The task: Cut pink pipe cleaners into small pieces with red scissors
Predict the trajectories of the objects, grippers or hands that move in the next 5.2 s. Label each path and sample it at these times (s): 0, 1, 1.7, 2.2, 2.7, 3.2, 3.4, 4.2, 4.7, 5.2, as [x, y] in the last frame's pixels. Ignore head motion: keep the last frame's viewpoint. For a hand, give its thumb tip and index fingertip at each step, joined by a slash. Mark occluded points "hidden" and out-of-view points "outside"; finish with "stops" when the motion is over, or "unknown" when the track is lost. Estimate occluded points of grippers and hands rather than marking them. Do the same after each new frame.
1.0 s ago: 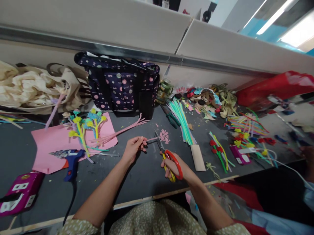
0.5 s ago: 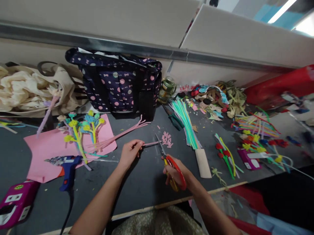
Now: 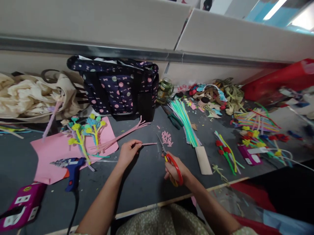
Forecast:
left hand: [141, 144]/[142, 144] [145, 145]/[144, 144] [148, 146]/[147, 145] [148, 146]/[148, 146] [148, 146]/[148, 146] [145, 145]/[146, 145] [143, 145]/[143, 145] [143, 144]/[143, 146] [145, 146]/[144, 148] [147, 147]/[146, 150]
right hand: [164, 163]/[161, 158] [168, 172]/[165, 167] [167, 171]/[165, 168] [166, 168]/[165, 166] [167, 168]/[166, 169] [166, 167]/[166, 169] [165, 167]/[163, 165] [169, 168]/[165, 156] [169, 170]/[165, 159] [166, 168]/[162, 159]

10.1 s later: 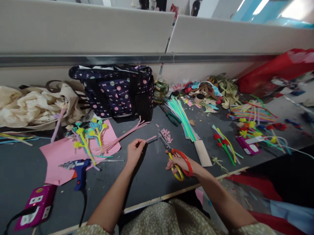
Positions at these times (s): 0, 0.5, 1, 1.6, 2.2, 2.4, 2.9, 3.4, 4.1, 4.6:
red and yellow scissors: [173, 155] [170, 160] [169, 160] [169, 161] [168, 160] [168, 160] [168, 161] [169, 160] [167, 162] [166, 163]
right hand: [170, 162]/[165, 156] [168, 166]/[162, 160] [167, 167]/[163, 162] [168, 167]/[164, 165] [167, 167]/[165, 165] [167, 166]/[166, 166] [164, 164]/[164, 164] [166, 165]/[162, 157] [165, 169]/[163, 171] [167, 171]/[164, 171]

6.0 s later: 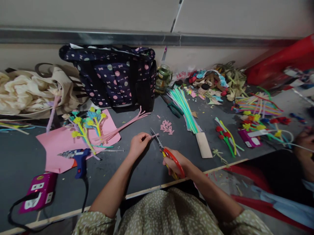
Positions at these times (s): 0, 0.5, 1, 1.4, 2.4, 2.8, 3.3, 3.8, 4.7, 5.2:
red and yellow scissors: [166, 154] [165, 154] [163, 153] stops
short pink pipe cleaner length: [155, 136] [155, 136] [150, 133] [148, 131] hidden hidden hidden hidden hidden hidden
single long pink pipe cleaner: hidden hidden hidden hidden hidden hidden hidden [124, 121] [129, 115] [108, 111]
left hand: [150, 137]/[151, 139] [150, 136]/[151, 139] [149, 134]/[149, 137] [147, 131]/[146, 134] [160, 120]/[164, 117] [162, 127]/[162, 122] [164, 127]/[165, 126] [132, 122]/[133, 122] [135, 112]/[135, 113] [110, 95]/[110, 96]
right hand: [165, 161]/[163, 161] [163, 158]/[163, 160] [163, 157]/[161, 156] [164, 153]/[162, 144] [175, 122]/[168, 118] [174, 123]/[169, 120] [174, 121]/[168, 117] [169, 120]/[164, 117] [174, 124]/[168, 122] [163, 121]/[158, 119]

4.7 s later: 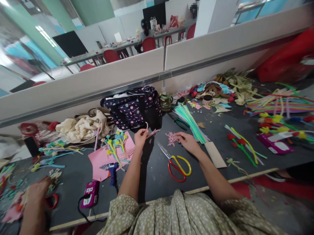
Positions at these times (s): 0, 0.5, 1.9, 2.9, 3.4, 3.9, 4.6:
bunch of long pink pipe cleaners: [147, 136] [147, 136] [139, 135] [152, 125] [160, 123] [160, 123] [156, 124]
single long pink pipe cleaner: [143, 134] [128, 135] [105, 154] [134, 157] [155, 177] stops
left hand: [147, 131]/[147, 132] [129, 125]/[129, 125] [104, 149]/[105, 149] [140, 150]/[142, 148] [141, 134]/[150, 132] [128, 137]/[137, 136] [138, 153]/[140, 153]
right hand: [179, 137]/[174, 135] [168, 136]/[165, 135] [151, 134]/[150, 134] [163, 128]/[162, 130] [171, 130]/[171, 130] [170, 130]/[170, 130] [167, 133]/[168, 133]

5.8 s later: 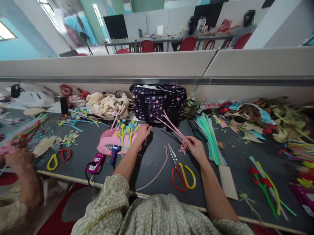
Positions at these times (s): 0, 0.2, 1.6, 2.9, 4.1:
bunch of long pink pipe cleaners: [174, 129] [171, 130] [184, 132] [159, 151] [145, 156]
left hand: [150, 127]/[149, 129] [148, 123]/[146, 123] [133, 53]/[135, 51] [156, 152]/[158, 147] [145, 158]/[145, 159]
right hand: [185, 140]/[183, 140] [183, 140]/[181, 140] [194, 143]/[192, 142] [166, 149]/[163, 149] [165, 159]/[163, 161]

